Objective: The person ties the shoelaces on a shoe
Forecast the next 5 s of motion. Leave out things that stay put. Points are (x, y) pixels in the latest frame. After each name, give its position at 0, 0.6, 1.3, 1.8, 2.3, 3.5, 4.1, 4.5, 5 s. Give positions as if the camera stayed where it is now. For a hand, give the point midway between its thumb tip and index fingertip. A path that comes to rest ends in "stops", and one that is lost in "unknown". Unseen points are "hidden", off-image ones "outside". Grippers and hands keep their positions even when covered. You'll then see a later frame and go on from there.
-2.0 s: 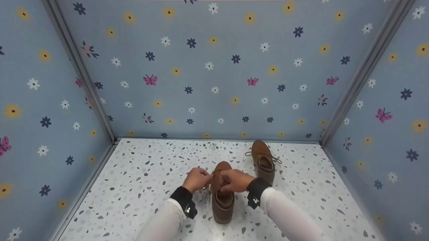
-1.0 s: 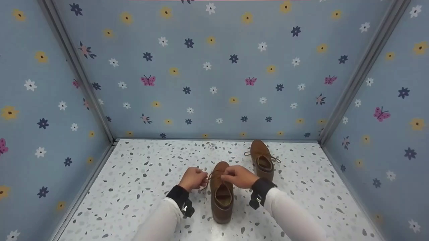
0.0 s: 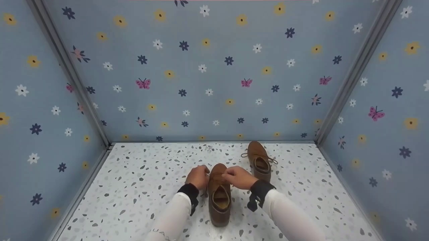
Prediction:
left hand: (204, 171) (200, 172) (202, 177) (212, 183) (217, 188) (211, 175) (217, 179) stops
right hand: (220, 175) (221, 173) (225, 171) (224, 171) (223, 171) (222, 170) (221, 170) (223, 166) (230, 173)

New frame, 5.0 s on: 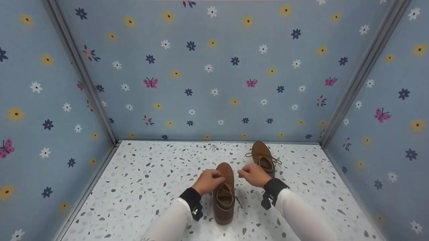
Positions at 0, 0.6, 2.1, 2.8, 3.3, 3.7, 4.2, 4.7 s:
right hand: (234, 171) (227, 186) (228, 182) (224, 175) stops

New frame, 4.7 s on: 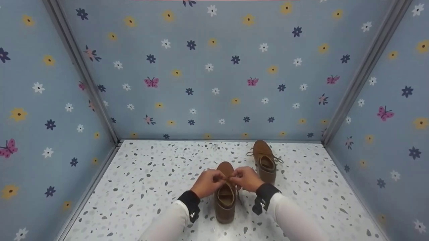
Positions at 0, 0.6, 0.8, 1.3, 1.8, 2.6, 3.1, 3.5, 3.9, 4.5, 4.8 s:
left hand: (221, 178) (218, 176) (218, 174) (220, 173) (220, 176) (220, 175) (219, 175) (219, 175) (217, 175) (212, 173) (209, 173)

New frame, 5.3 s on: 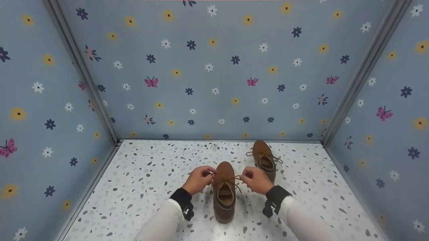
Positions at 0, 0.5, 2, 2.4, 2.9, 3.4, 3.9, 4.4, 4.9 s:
left hand: (208, 172) (205, 172) (208, 174) (207, 175) (203, 176) (199, 178) (197, 180) (200, 183) (207, 185)
right hand: (237, 175) (240, 176) (243, 175) (243, 173) (246, 175) (249, 175) (251, 177) (246, 180) (240, 183)

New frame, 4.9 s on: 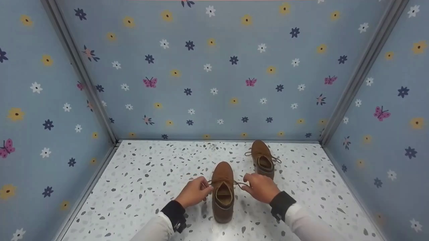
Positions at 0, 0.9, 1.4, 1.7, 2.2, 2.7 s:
brown lace-up shoe: (223, 192) (223, 190) (225, 186) (227, 172) (231, 161) (230, 161)
left hand: (206, 185) (215, 202) (217, 199) (220, 186) (223, 172) (224, 168)
right hand: (239, 183) (224, 205) (226, 202) (228, 188) (231, 172) (231, 170)

